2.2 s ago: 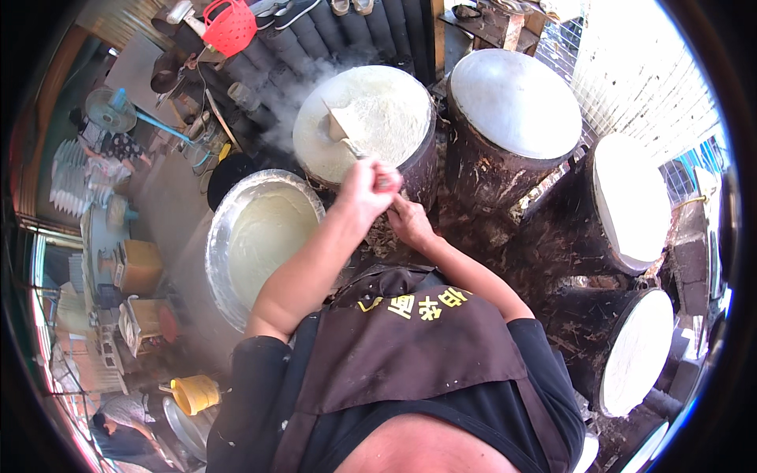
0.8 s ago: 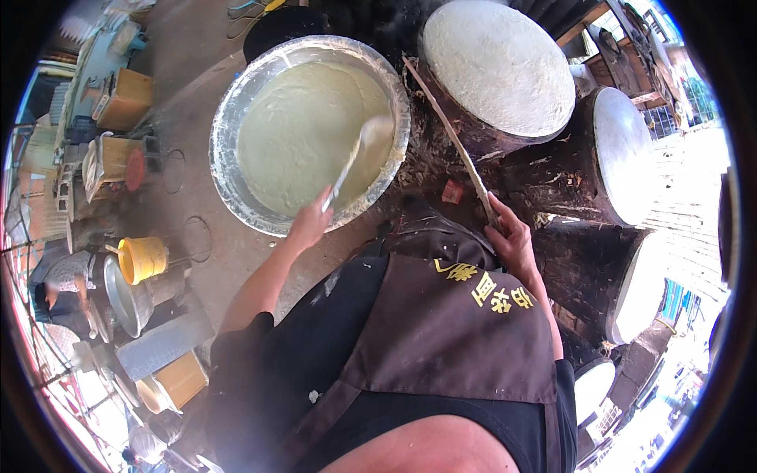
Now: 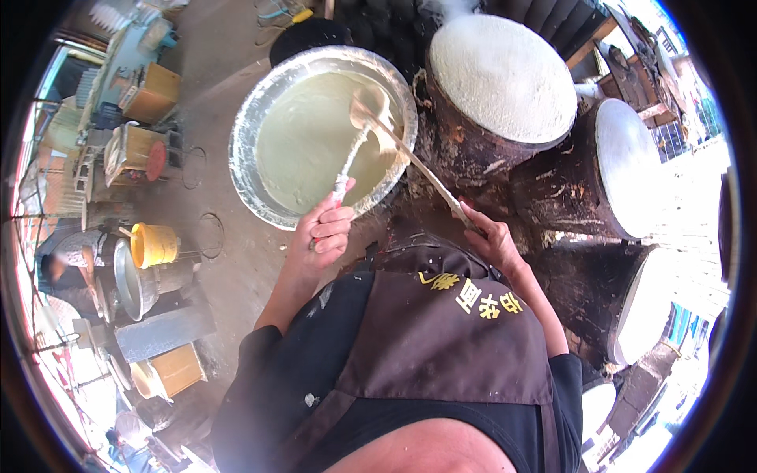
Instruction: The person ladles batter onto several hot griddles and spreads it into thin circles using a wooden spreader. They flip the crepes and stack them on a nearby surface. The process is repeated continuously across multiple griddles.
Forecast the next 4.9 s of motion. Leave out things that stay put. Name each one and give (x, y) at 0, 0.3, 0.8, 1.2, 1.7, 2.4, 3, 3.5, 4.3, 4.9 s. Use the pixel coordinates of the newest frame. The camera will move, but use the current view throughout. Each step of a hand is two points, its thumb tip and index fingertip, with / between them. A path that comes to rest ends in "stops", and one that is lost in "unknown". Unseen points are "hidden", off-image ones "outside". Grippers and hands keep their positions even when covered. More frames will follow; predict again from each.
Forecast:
long-handled metal ladle: (357, 144) (219, 53) (298, 130) (321, 105) (551, 127) (653, 192) (681, 148) outside outside outside
wooden spreader stick: (420, 168) (415, 65) (386, 120) (426, 154) (571, 188) (638, 236) (638, 241) (639, 197) (634, 186) (628, 159)
left hand: (330, 195)/(353, 182) (225, 172)/(223, 120) (290, 183)/(292, 158) (290, 163)/(301, 138) (498, 149)/(512, 132) (630, 188)/(644, 182) (649, 158)/(653, 141) (515, 27)/(532, 30) outside (451, 6)/outside
right hand: (468, 233)/(464, 204) (486, 201)/(481, 158) (422, 175)/(413, 144) (460, 202)/(453, 171) (555, 280)/(573, 256) (604, 275)/(618, 265) (606, 262)/(620, 256) (614, 223)/(624, 212) (620, 212)/(626, 199) (617, 216)/(620, 195)

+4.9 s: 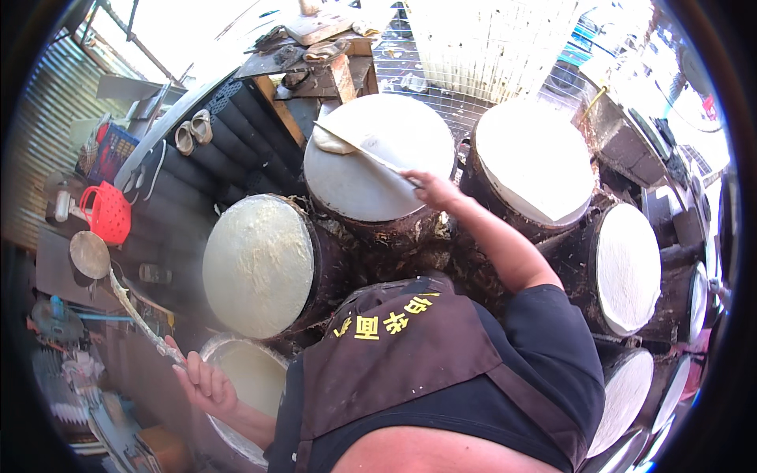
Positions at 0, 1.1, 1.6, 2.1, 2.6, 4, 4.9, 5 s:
long-handled metal ladle: (125, 302) (142, 314) (148, 313) (156, 301) (173, 288) (206, 268) (281, 200) (293, 193)
wooden spreader stick: (368, 155) (370, 130) (367, 162) (388, 168) (393, 145) (420, 181) (419, 145) (415, 162)
left hand: (175, 368)/(171, 336) (214, 395)/(206, 357) (224, 401)/(215, 362) (232, 394)/(226, 355) (251, 389)/(244, 350) (217, 357)/(233, 318) (271, 324)/(294, 284) (280, 317)/(305, 277)
right hand: (422, 190)/(403, 177) (426, 141)/(407, 138) (431, 155)/(418, 156) (457, 142)/(447, 143) (459, 130)/(447, 133) (444, 237)/(440, 218) (459, 193)/(452, 179) (459, 199)/(450, 183)

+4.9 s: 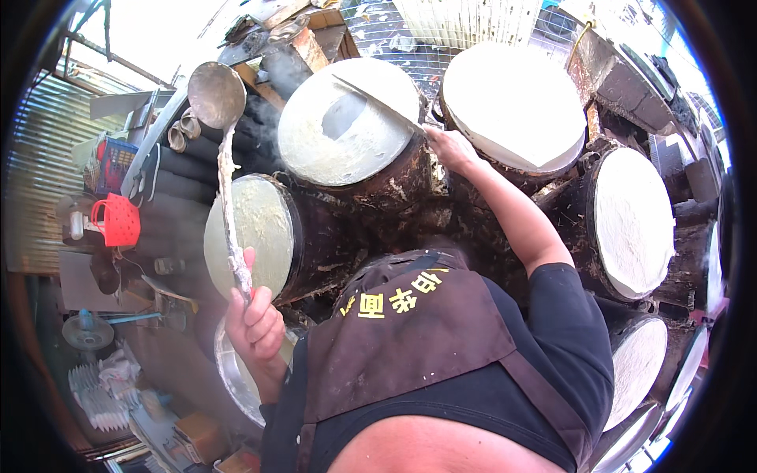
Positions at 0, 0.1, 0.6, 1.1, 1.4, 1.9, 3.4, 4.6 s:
long-handled metal ladle: (226, 183) (235, 176) (287, 158) (341, 140) (303, 168) (286, 174) (298, 175) (278, 248)
wooden spreader stick: (381, 104) (379, 122) (362, 96) (374, 88) (369, 105) (364, 113) (398, 136) (368, 184)
left hand: (230, 292)/(249, 255) (236, 285)/(257, 247) (270, 238)/(293, 212) (328, 178)/(341, 168) (295, 215)/(307, 201) (274, 255)/(294, 230) (305, 207)/(305, 196) (266, 298)/(280, 285)
right hand: (430, 146)/(422, 133) (430, 153)/(420, 137) (408, 141)/(403, 125) (405, 124)/(392, 103) (401, 147)/(388, 124) (407, 147)/(391, 128) (444, 187)/(433, 165) (426, 225)/(407, 205)

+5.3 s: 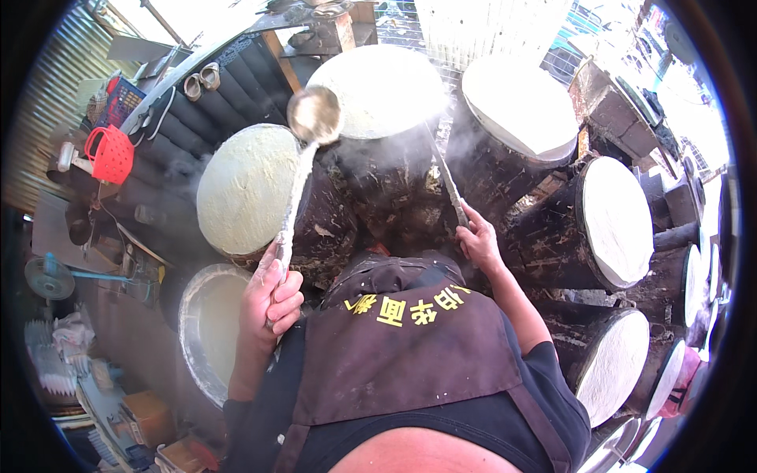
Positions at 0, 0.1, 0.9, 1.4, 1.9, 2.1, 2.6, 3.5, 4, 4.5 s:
long-handled metal ladle: (298, 187) (311, 208) (385, 210) (420, 174) (411, 168) (403, 188) (459, 277) (538, 418) (536, 443) (485, 426)
wooden spreader stick: (445, 174) (419, 175) (286, 264) (375, 242) (358, 236) (343, 246) (363, 308) (421, 466) (573, 446) (601, 417)
thin cooked crepe: (520, 104) (520, 104) (520, 104) (523, 105) (548, 114) (547, 181) (511, 387) outside stops
left hand: (271, 263)/(284, 238) (278, 267)/(293, 245) (333, 247)/(355, 246) (374, 220)/(394, 213) (349, 214)/(380, 213) (334, 220)/(333, 257) (367, 275)/(346, 318) (428, 458)/(449, 460) (463, 464)/(484, 462) (374, 468)/(413, 456)
right hand: (459, 232)/(461, 203) (455, 242)/(448, 218) (374, 281)/(357, 266) (509, 133)/(507, 112) (563, 154)/(568, 131) (560, 247)/(579, 223) (533, 403)/(553, 395) outside (536, 465)/(559, 455) (560, 456)/(577, 439)

